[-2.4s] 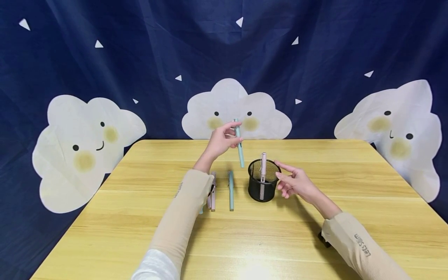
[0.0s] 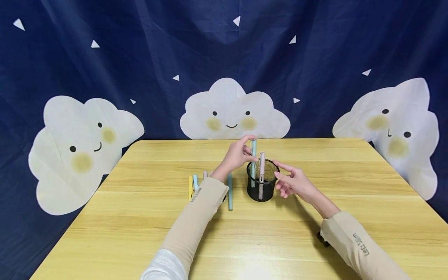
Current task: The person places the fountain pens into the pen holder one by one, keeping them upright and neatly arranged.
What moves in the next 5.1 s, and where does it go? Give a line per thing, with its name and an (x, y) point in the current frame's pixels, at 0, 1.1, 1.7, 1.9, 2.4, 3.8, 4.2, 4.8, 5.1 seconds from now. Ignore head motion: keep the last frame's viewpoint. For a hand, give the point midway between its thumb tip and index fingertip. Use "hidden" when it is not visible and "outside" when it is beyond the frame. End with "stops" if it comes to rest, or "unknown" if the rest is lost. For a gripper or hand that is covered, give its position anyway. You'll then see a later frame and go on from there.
sage green fountain pen: (253, 163) (257, 171) (258, 175) stops
left hand: (257, 149) (261, 157) (260, 159) (261, 158) (255, 157) (232, 157) (222, 157) (207, 157) (201, 160)

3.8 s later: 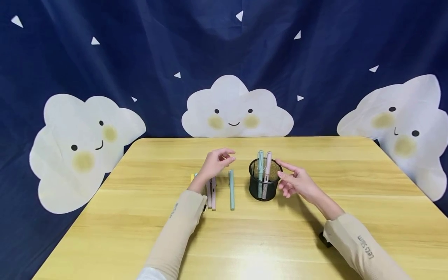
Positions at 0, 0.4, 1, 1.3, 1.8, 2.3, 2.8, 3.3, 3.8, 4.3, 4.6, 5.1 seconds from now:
yellow fountain pen: (193, 177) (193, 177) (193, 177) (193, 177) (193, 177) (193, 177) (193, 177) (193, 177) (186, 196) stops
left hand: (234, 156) (224, 156) (209, 156) (202, 159) (194, 162) (189, 170) (189, 177) (191, 181) stops

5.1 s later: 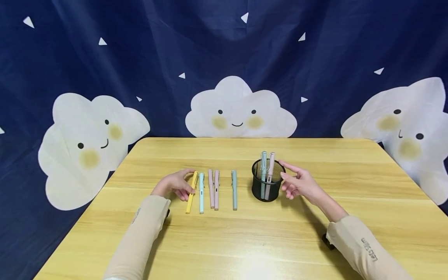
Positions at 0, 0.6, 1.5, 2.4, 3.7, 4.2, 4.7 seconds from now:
yellow fountain pen: (192, 192) (192, 191) (192, 188) (193, 183) (202, 177) (209, 174) (214, 170)
left hand: (193, 182) (193, 180) (193, 178) (193, 173) (202, 167) (209, 168) (215, 164)

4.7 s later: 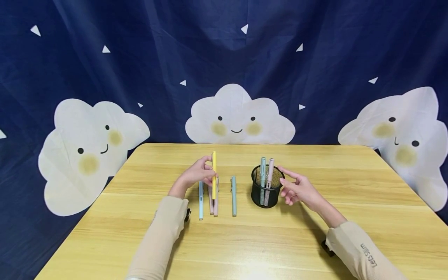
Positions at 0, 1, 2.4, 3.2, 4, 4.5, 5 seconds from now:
yellow fountain pen: (214, 175) (226, 168) (241, 157) (252, 158) (257, 167) (258, 171) (259, 177)
left hand: (214, 169) (225, 162) (238, 144) (249, 145) (257, 155) (259, 159) (261, 165)

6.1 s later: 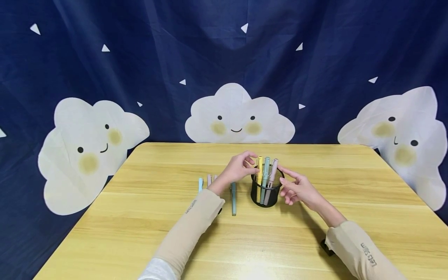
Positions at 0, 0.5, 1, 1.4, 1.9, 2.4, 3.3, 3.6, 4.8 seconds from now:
left hand: (258, 165) (253, 164) (247, 164) (243, 166) (235, 167) (226, 168) (212, 171) (208, 172) (198, 183)

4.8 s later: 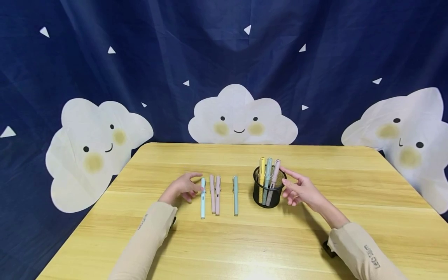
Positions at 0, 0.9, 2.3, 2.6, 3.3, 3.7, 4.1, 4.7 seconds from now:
light blue fountain pen: (203, 198) (203, 198) (201, 197) (201, 196) (202, 192) (205, 190) (208, 188) (211, 186)
left hand: (201, 183) (204, 186) (202, 187) (202, 185) (203, 179) (206, 178) (209, 175) (213, 173)

